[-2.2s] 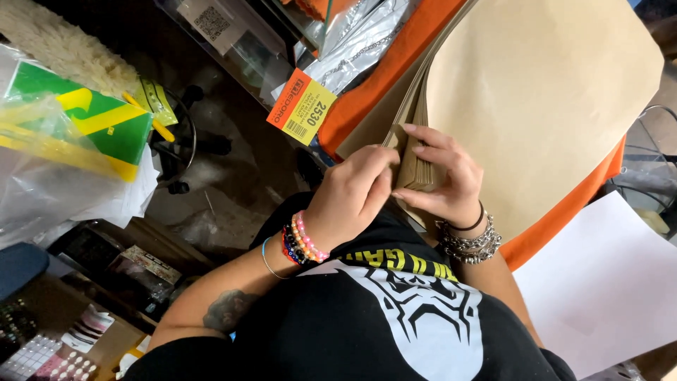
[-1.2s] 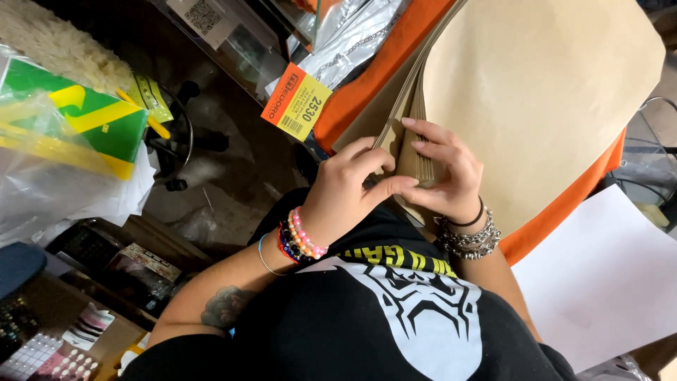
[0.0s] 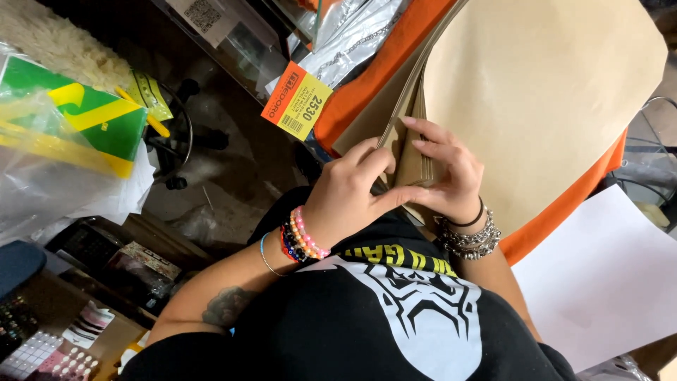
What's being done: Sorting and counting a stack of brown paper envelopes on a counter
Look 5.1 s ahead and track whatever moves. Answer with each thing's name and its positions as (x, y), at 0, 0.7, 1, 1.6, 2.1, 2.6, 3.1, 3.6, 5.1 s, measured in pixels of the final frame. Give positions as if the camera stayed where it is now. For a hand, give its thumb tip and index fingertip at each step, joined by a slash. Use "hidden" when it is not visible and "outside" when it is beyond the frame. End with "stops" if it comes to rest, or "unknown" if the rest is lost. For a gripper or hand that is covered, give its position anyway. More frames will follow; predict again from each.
stack of large brown envelopes: (526, 108) (526, 109) (526, 108) (532, 104) (547, 100) (522, 110) (515, 122) (440, 94) (644, 3)
glossy orange-tan envelope: hidden hidden hidden hidden hidden outside outside outside (559, 99)
left hand: (416, 191)/(388, 172) (408, 178)/(395, 159) (410, 178)/(389, 162) (383, 159)/(398, 134) (367, 143)/(371, 104) (358, 185)/(357, 110) (320, 157)/(332, 129) (294, 121)/(307, 76) (516, 155)/(506, 140)
right hand: (381, 196)/(415, 146) (386, 183)/(412, 144) (387, 192)/(410, 140) (388, 195)/(417, 129) (445, 199)/(458, 162) (452, 255)/(522, 213) (445, 272)/(514, 229) outside/(616, 358) (497, 268)/(532, 239)

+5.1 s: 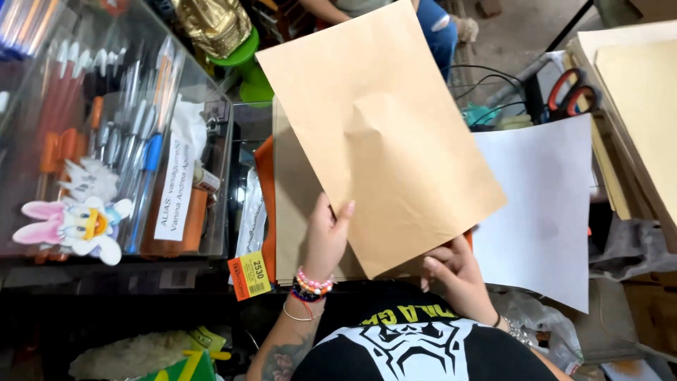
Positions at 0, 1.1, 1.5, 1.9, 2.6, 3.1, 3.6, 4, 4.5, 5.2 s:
glossy orange-tan envelope: (381, 138) (336, 174) (356, 199) (379, 187) (391, 165) (357, 180) (353, 171) (360, 174) (364, 181) (362, 183)
left hand: (350, 204)/(345, 199) (218, 159)/(241, 140) (268, 205)/(269, 199) (295, 227)/(281, 205) (347, 232)/(329, 222) (298, 242)/(294, 222) (303, 241)/(286, 216) (312, 271)/(300, 237) (303, 252)/(301, 245) (323, 241)/(317, 247)
right hand: (427, 263)/(436, 222) (471, 186)/(467, 191) (476, 188)/(462, 182) (479, 191)/(484, 181) (405, 271)/(396, 274) (462, 303)/(435, 285) (532, 256)/(504, 237) (439, 259)/(445, 233) (443, 257)/(446, 234) (365, 260)/(379, 243)

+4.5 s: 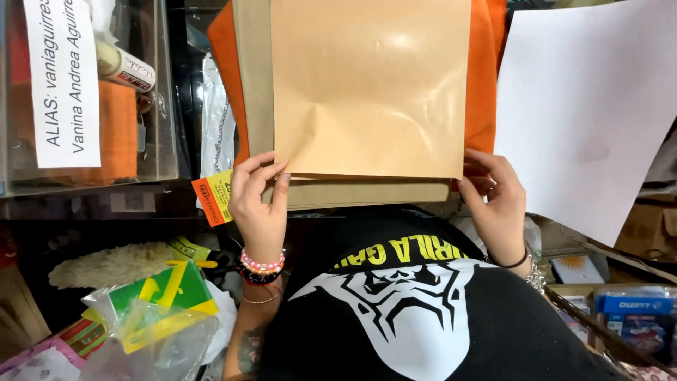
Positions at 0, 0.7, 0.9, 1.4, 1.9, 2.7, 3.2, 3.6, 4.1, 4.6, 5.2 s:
glossy orange-tan envelope: (370, 74) (373, 75) (372, 66) (383, 156) (355, 97) (373, 86) stops
left hand: (288, 171)/(284, 162) (315, 162)/(307, 169) (302, 179)/(297, 180) (292, 137)/(299, 123) (336, 195)/(344, 138) (539, 170)/(535, 158) outside outside outside outside outside
right hand: (459, 178)/(468, 150) (365, 181)/(384, 160) (397, 172)/(402, 167) (479, 215)/(474, 207) outside outside outside outside outside outside outside

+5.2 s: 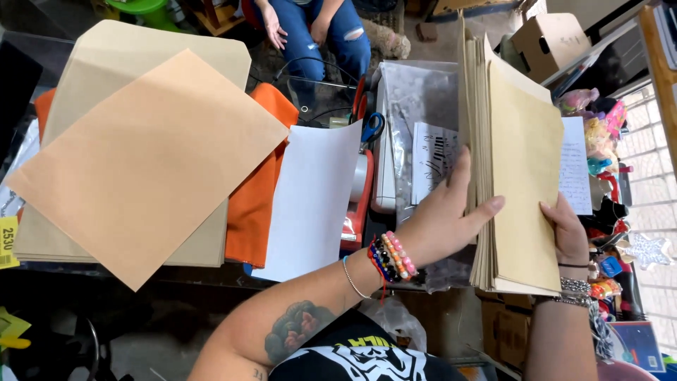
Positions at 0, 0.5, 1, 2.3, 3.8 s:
bundle of envelopes with yellowish top: (520, 180) (511, 184) (514, 180) (547, 203) (317, 241)
fanned pile of assorted manila envelopes: (471, 148) (418, 138) (410, 139) (410, 139) hidden
left hand: (500, 200)/(463, 147) (426, 199)/(394, 146) (430, 216)/(417, 232) (511, 266)/(512, 218) (32, 253)/(15, 242)
right hand: (542, 204)/(536, 179) (557, 201)/(557, 175) (571, 196)/(572, 172) (579, 245)/(561, 216) (368, 297)/(366, 279)

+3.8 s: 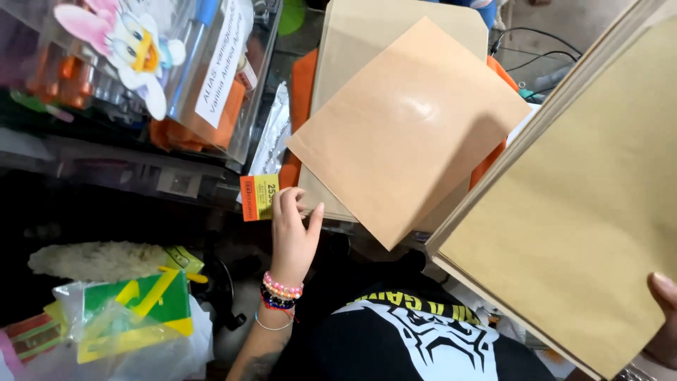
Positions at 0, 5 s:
glossy orange-tan envelope: (407, 132) (401, 101)
bundle of envelopes with yellowish top: (587, 217) (602, 125)
left hand: (322, 205)/(307, 194) (335, 73)/(344, 73)
right hand: (645, 276)/(624, 259) (616, 195)/(671, 134)

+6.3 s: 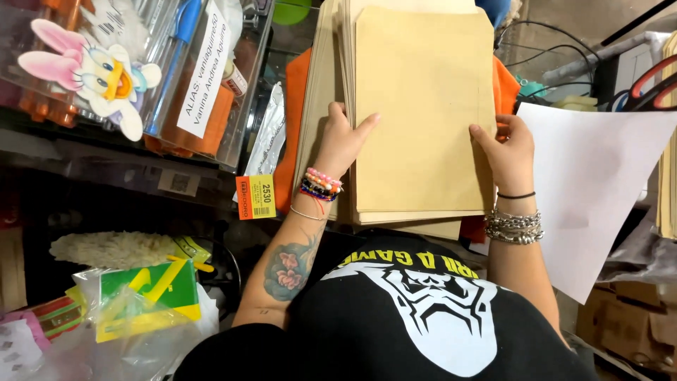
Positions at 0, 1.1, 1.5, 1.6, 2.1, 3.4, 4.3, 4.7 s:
bundle of envelopes with yellowish top: (423, 111) (433, 163) (418, 149) (420, 144) (399, 129) (378, 125) (370, 120) (379, 122)
left hand: (378, 116)/(347, 108) (351, 173)/(305, 144) (344, 172)/(308, 138) (345, 168)/(313, 137) (345, 123)/(320, 111) (336, 146)/(315, 106) (304, 140)/(300, 118) (291, 138)/(288, 116)
right hand: (473, 127)/(496, 119) (500, 180)/(529, 150) (482, 176)/(522, 152) (483, 173)/(508, 164) (460, 140)/(476, 130) (406, 191)/(451, 151) (425, 210)/(441, 161) (467, 245)/(466, 215)

